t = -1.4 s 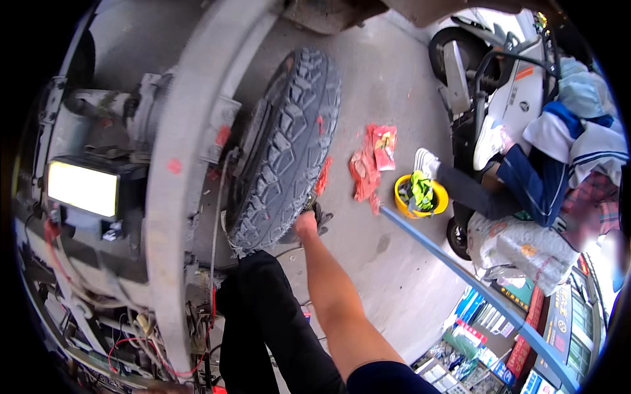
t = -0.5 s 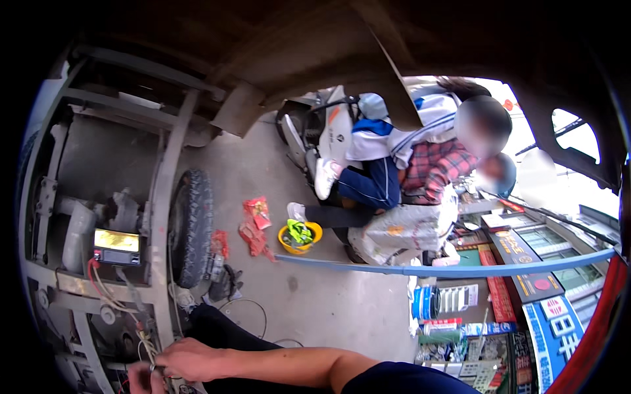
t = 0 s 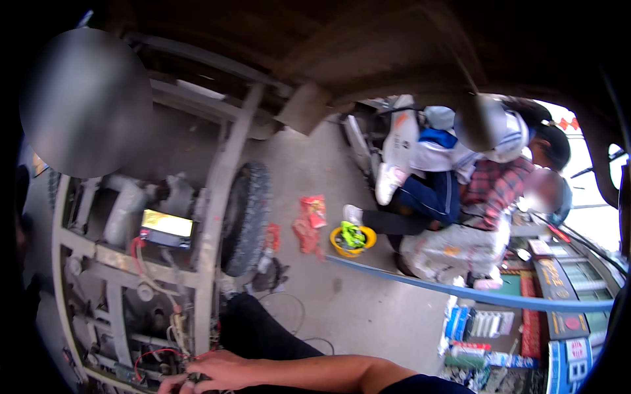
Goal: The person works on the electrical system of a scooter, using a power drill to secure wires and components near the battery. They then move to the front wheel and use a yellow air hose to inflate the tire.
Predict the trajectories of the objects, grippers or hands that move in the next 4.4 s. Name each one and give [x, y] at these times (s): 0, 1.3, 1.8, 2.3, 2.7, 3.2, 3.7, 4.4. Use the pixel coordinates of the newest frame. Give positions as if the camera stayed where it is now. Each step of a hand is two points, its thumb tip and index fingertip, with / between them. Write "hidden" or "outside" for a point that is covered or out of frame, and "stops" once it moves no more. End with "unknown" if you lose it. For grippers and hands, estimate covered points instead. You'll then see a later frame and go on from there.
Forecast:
left hand: [182, 384]/[180, 377] [215, 393]/[210, 391] [205, 338]/[206, 334] [170, 294]/[171, 288] [210, 271]/[211, 270] [200, 275]/[192, 269] [189, 268]/[190, 266] [185, 262]/[190, 263]
right hand: [200, 391]/[198, 377] [234, 384]/[230, 378] [213, 344]/[212, 334] [321, 233]/[320, 230] [288, 223]/[290, 227] outside [199, 276]/[203, 264] [195, 264]/[200, 258]

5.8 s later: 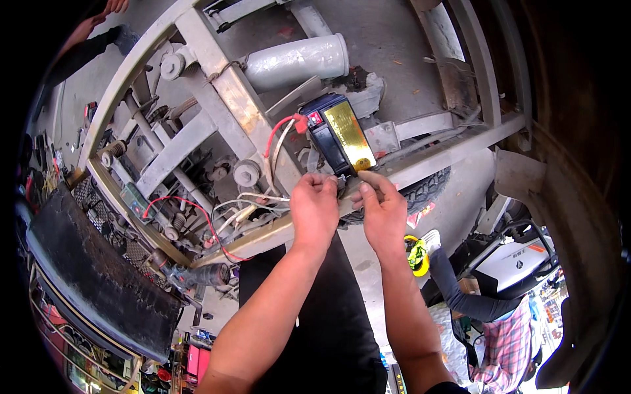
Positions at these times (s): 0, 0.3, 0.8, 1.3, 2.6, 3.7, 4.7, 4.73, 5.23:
cordless power drill: [187, 276] [187, 276] [187, 276] [187, 276] [187, 276] [187, 276] [187, 276] [187, 276] [196, 290]
cream and green wires: [270, 201] [273, 202] [277, 202] [276, 202] [273, 201] [270, 203] [300, 193] stops
left hand: [332, 177]/[332, 185] [334, 176]/[336, 182] [335, 180]/[338, 182] [330, 180]/[337, 180] [332, 177]/[330, 176] [334, 181]/[331, 181] [207, 286]/[214, 286] [205, 283]/[213, 282] [202, 287]/[207, 279]
right hand: [364, 184]/[361, 180] [351, 179]/[354, 176] [352, 183]/[355, 180] [338, 188]/[353, 177] [340, 188]/[350, 176] [341, 192]/[351, 178] [360, 176]/[373, 167] stops

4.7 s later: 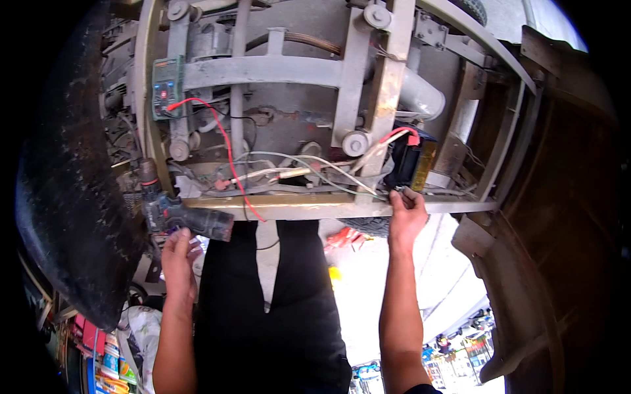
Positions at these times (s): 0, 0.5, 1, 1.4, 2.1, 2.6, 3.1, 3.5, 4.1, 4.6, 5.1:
cordless power drill: [174, 214] [179, 235] [236, 238] [291, 228] [297, 228] [296, 220] [289, 208] [291, 203] [295, 197] stops
left hand: [184, 229]/[188, 231] [181, 234]/[186, 225] [237, 251]/[238, 248] [297, 240]/[288, 236] [303, 242]/[295, 238] [302, 233]/[299, 236] [292, 226]/[296, 229] [291, 224]/[295, 227] [293, 221]/[295, 224] stops

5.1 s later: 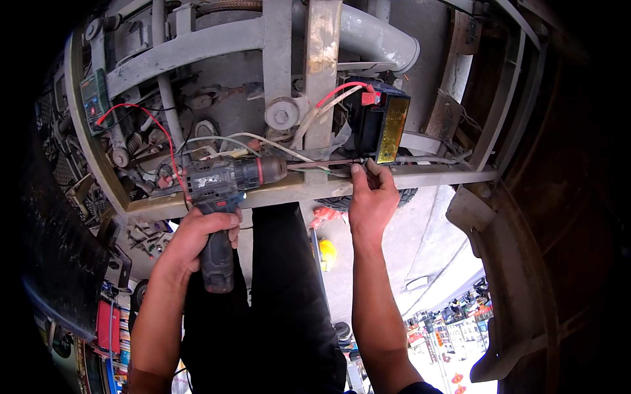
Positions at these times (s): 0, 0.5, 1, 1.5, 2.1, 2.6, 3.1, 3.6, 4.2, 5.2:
cordless power drill: [221, 191] [222, 191] [224, 193] [223, 190] [197, 185] [210, 184] [214, 182] [216, 179] [214, 171] [71, 334]
black battery with gold label: [382, 123] [382, 123] [382, 123] [382, 123] [377, 126] [373, 131] [374, 132] [371, 136] [369, 130] [371, 128]
left hand: [236, 217]/[239, 217] [237, 218]/[239, 219] [240, 219]/[242, 221] [239, 218]/[240, 218] [215, 218]/[226, 210] [234, 209]/[244, 202] [241, 205]/[249, 200] [243, 205]/[253, 196] [242, 196]/[248, 194] [152, 348]/[128, 297]
right hand: [358, 166]/[366, 163] [357, 168]/[369, 162] [357, 168]/[368, 160] [359, 168]/[369, 161] [388, 120]/[392, 106] [370, 92]/[384, 101] [370, 89]/[385, 101] [372, 91]/[384, 100] [377, 97]/[380, 100] [293, 159]/[300, 154]

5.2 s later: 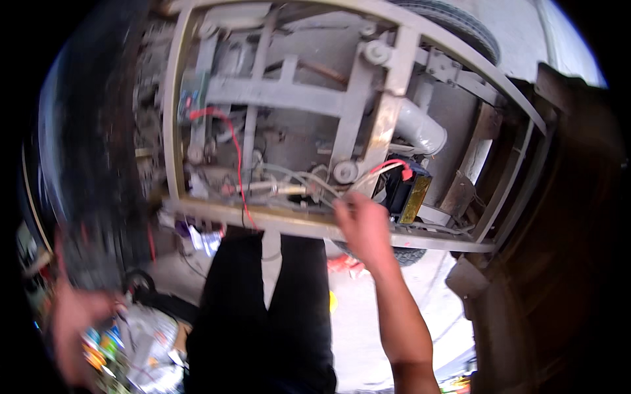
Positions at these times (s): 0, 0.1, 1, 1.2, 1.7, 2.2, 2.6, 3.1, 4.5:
cordless power drill: [97, 266] [125, 283] [254, 207] [255, 206] [269, 214] [301, 221] [290, 218] [271, 232] [296, 188]
red and cream battery cable: [387, 165] [387, 165] [392, 158] [393, 163] [389, 196] [402, 195] [405, 187] [407, 170] [398, 163]
left hand: [179, 313]/[177, 263] [164, 308]/[160, 266] [276, 239]/[281, 226] [278, 236]/[283, 224] [289, 245]/[290, 232] [316, 251]/[312, 228] [305, 247]/[299, 223] [282, 262]/[281, 235] [307, 220]/[304, 210]
right hand: [345, 205]/[349, 203] [375, 197]/[380, 190] [404, 154]/[405, 150] [405, 169]/[407, 160] [410, 200]/[408, 183] [409, 190]/[417, 182] [411, 186]/[419, 173] [413, 171]/[417, 168] [408, 167]/[410, 163]

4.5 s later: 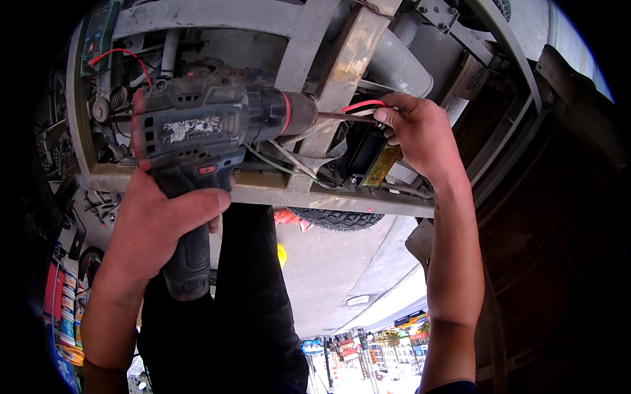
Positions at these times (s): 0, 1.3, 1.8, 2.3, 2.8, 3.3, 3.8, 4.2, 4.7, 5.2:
cordless power drill: [202, 146] [196, 117] [200, 123] [199, 123] [195, 116] [198, 120] [199, 118] [216, 118] [71, 295] [92, 326]
left hand: [221, 199]/[217, 179] [219, 166]/[225, 164] [220, 171]/[225, 161] [219, 164]/[224, 162] [218, 159]/[225, 158] [222, 163]/[235, 163] [219, 162]/[225, 165] [229, 192]/[232, 178] [93, 322]/[79, 285] [110, 351]/[102, 338]
right hand: [378, 112]/[381, 107] [379, 110]/[381, 106] [377, 110]/[380, 106] [378, 108]/[381, 105] [377, 107]/[380, 105] [378, 108]/[382, 106] [380, 107]/[382, 107] [380, 105]/[384, 102] [382, 110]/[388, 115] [376, 151]/[381, 156]

